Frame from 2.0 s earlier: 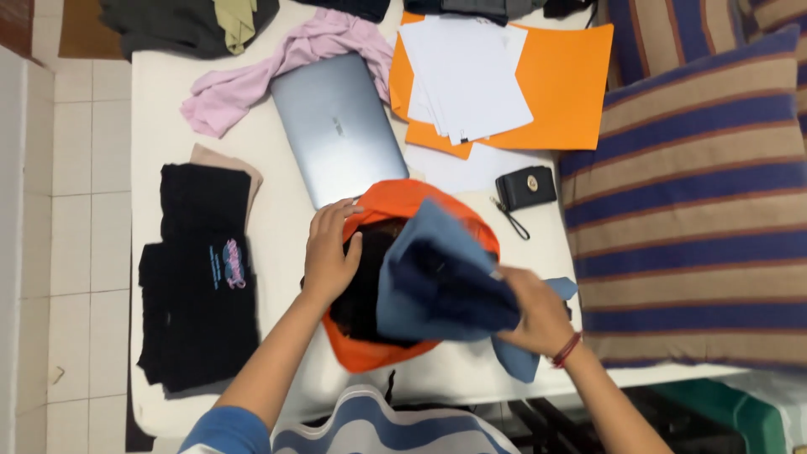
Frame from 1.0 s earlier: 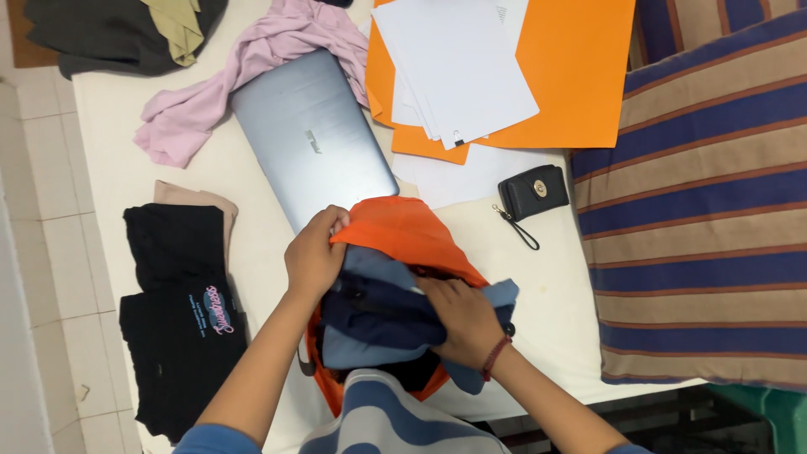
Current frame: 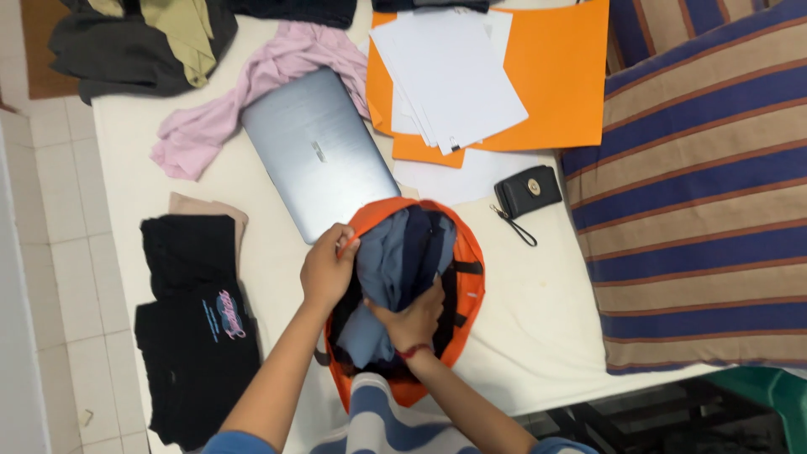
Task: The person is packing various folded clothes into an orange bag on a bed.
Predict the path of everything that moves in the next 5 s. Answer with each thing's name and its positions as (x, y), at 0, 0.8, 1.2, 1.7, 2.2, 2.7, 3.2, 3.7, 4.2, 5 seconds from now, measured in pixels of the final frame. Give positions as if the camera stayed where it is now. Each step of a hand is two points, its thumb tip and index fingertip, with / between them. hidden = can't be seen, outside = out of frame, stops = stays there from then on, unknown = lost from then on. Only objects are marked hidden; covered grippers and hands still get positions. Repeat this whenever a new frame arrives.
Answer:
bundle of blue and navy clothes: (401, 277) (406, 267) (427, 272) (563, 309) (525, 339) (534, 340) stops
folded black garment: (386, 343) (386, 343) (386, 343) (386, 343) (386, 343) (399, 319) (403, 322) (407, 305) (420, 272) (407, 297)
left hand: (355, 243)/(356, 240) (361, 293)/(364, 297) (346, 317)/(356, 289) (402, 374)/(404, 341) (395, 398)/(381, 357) (371, 357)/(352, 324) (364, 347)/(342, 319) (375, 320)/(352, 279) (410, 255)/(374, 209) (382, 280)/(378, 240)
right hand: (366, 302)/(437, 274) (360, 298)/(443, 272) (422, 298)/(459, 269) (542, 356)/(608, 342) (529, 368)/(588, 359) (404, 321)/(429, 301) (412, 324)/(408, 298) (414, 245)/(385, 238) (411, 278)/(403, 228) (383, 275)/(395, 240)

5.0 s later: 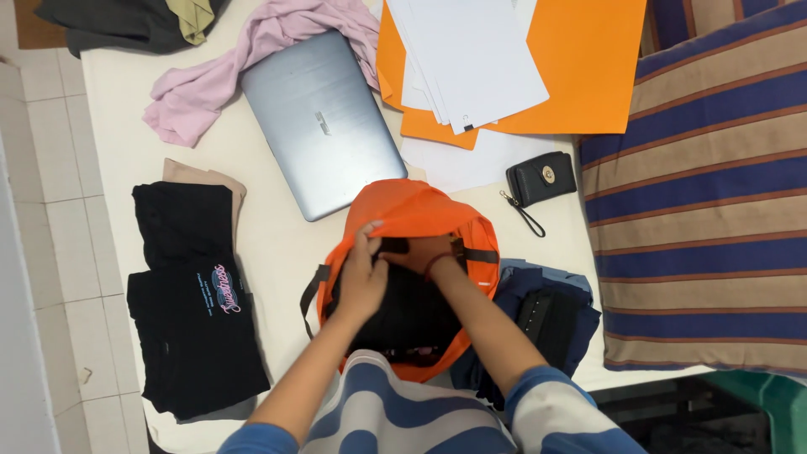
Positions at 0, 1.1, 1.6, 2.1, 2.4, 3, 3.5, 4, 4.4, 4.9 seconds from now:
folded black garment: (406, 280) (386, 288) (390, 284) (395, 282) (389, 277) outside (442, 358) (406, 355) (435, 333) (426, 266)
left hand: (382, 262)/(379, 219) (396, 357)/(401, 327) (384, 361)/(389, 331) (383, 351)/(390, 331) (378, 356)/(387, 337) (351, 334)/(401, 303) (305, 372)/(373, 329) (390, 347)/(402, 339) (422, 305)/(411, 284) (405, 231)/(412, 200)
right hand: (382, 255)/(397, 219) (428, 300)/(446, 288) (437, 275)/(444, 268) (409, 271)/(419, 251) (400, 265)/(399, 259) (453, 437)/(426, 400) (520, 306)/(510, 268) (433, 342)/(450, 291) (442, 322)/(441, 297) (449, 279)/(440, 253)

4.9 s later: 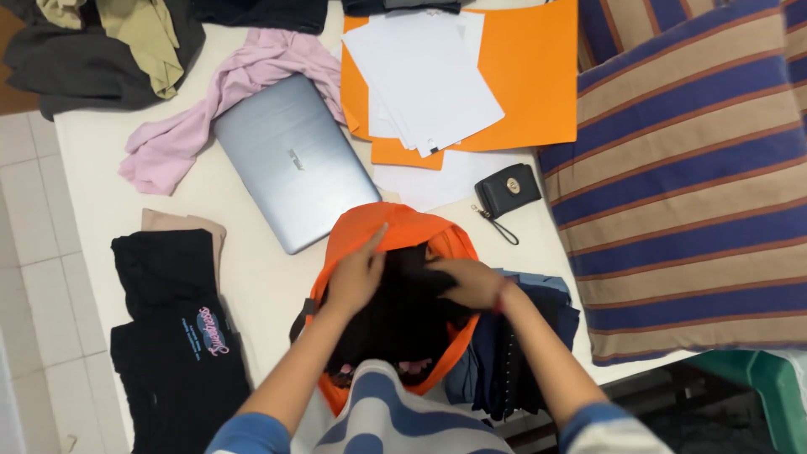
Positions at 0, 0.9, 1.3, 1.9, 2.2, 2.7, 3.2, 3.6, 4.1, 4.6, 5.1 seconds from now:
folded black garment: (406, 288) (377, 270) (381, 247) (380, 248) (380, 248) (380, 248) (380, 248) (380, 248) (380, 248) hidden hidden
small folded black garment: (385, 340) (385, 340) (385, 340) (386, 306) (383, 329) (443, 438) (420, 400) (387, 401) (391, 326) (379, 255) (379, 253)
left hand: (382, 255)/(385, 225) (356, 235)/(367, 228) (336, 278)/(329, 237) (351, 378)/(359, 339) (349, 397)/(355, 357) (337, 391)/(365, 359) (329, 399)/(387, 366) (372, 385)/(381, 369) (396, 318)/(380, 295) (367, 259)/(345, 241) (363, 265)/(350, 244)
right hand: (430, 298)/(419, 273) (359, 275)/(368, 239) (391, 279)/(388, 251) (421, 308)/(435, 306) (418, 314)/(417, 293) (480, 402)/(463, 343) (480, 391)/(491, 337) (439, 369)/(439, 341) (397, 335)/(414, 282) (396, 229)/(401, 230) (412, 250)/(431, 239)

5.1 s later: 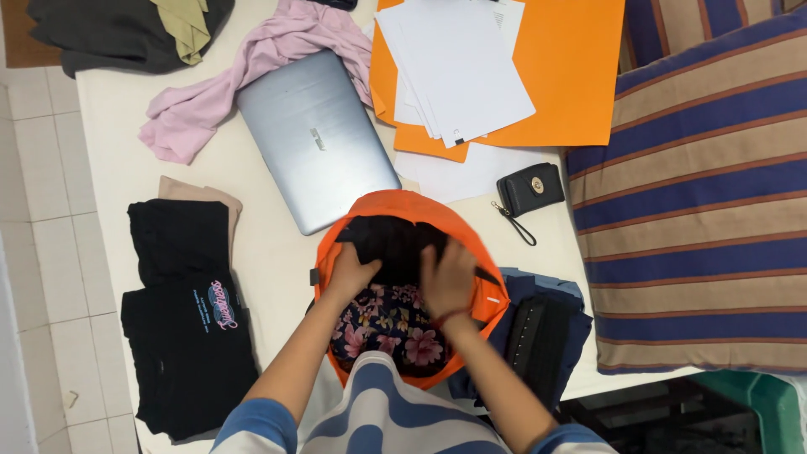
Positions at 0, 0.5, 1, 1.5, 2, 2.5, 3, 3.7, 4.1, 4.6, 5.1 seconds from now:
orange bag: (410, 288) (410, 288) (411, 292) (400, 316) (400, 316) (400, 316) (400, 316) (400, 316) (400, 316) (402, 309) (401, 307)
bundle of blue and navy clothes: (536, 338) (536, 338) (536, 338) (536, 338) (512, 337) (505, 340) (513, 333) (568, 349) (421, 263) (400, 302) (383, 310)
small folded black garment: (393, 248) (401, 253) (414, 245) (408, 255) stops
left hand: (377, 259)/(364, 237) (362, 261)/(363, 237) (324, 273)/(331, 265) (359, 345)/(328, 301) (412, 371)/(408, 331) (474, 398)/(452, 350) (504, 410)/(486, 342) (440, 391)/(451, 369) (355, 372)/(296, 339) (328, 345)/(314, 321) (324, 356)/(306, 329)
right hand: (427, 248)/(447, 239) (387, 273)/(378, 247) (338, 256)/(359, 219) (429, 297)/(433, 270) (513, 370)/(544, 359) (528, 353)/(555, 351) (472, 362)/(552, 347) (544, 383)/(604, 360) (442, 346)/(480, 296) (430, 350)/(442, 301) (406, 351)/(402, 287)

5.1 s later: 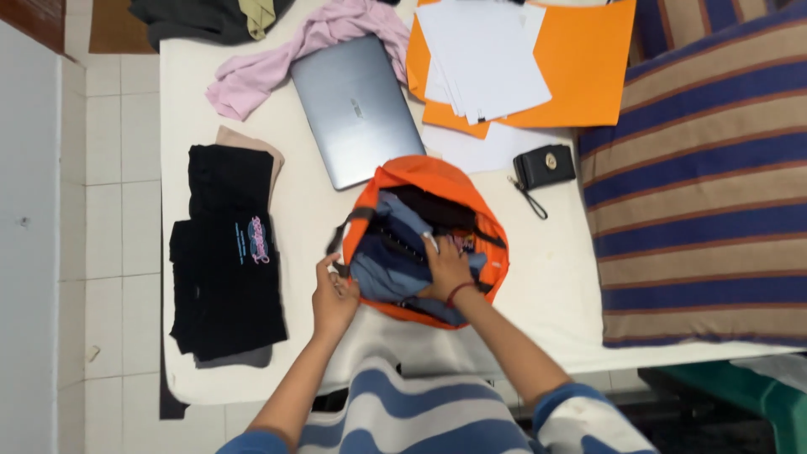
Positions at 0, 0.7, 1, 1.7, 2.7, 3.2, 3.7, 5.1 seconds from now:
left hand: (351, 284)/(336, 259) (373, 318)/(343, 283) (377, 319)/(344, 289) (380, 318)/(339, 285) (407, 297)/(410, 267) (402, 324)/(408, 288) (420, 345)/(426, 318) (455, 326)/(458, 308)
right hand: (423, 297)/(425, 236) (423, 285)/(413, 220) (395, 310)/(393, 290) (398, 319)/(397, 321) (415, 292)/(405, 274) (416, 303)/(398, 230) (462, 278)/(483, 269) (467, 331)/(460, 314)

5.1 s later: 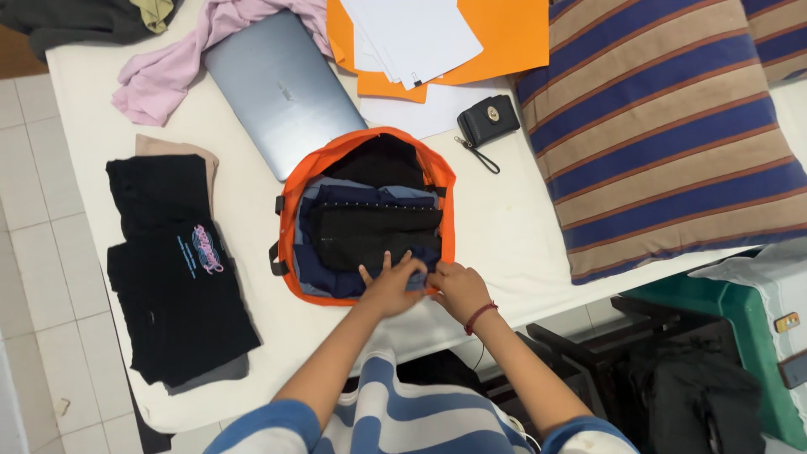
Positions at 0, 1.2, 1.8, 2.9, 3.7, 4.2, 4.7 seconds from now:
orange bag: (367, 216) (339, 223) (320, 208) (200, 284) stops
black T-shirt with pink and blue print: (183, 303) (183, 303) (183, 303) (219, 284) (169, 302) (339, 236) (432, 237)
left hand: (423, 294)/(425, 276) (302, 271)/(290, 263) (294, 276)/(303, 281) (158, 444)/(172, 430) (156, 440)/(173, 424) (230, 320)/(226, 304) (329, 194)/(333, 175)
right hand: (438, 296)/(430, 282) (310, 274)/(290, 219) (315, 270)/(315, 217) (237, 295)/(271, 277) (164, 310)/(171, 291) (389, 261)/(388, 212) (448, 236)/(450, 210)

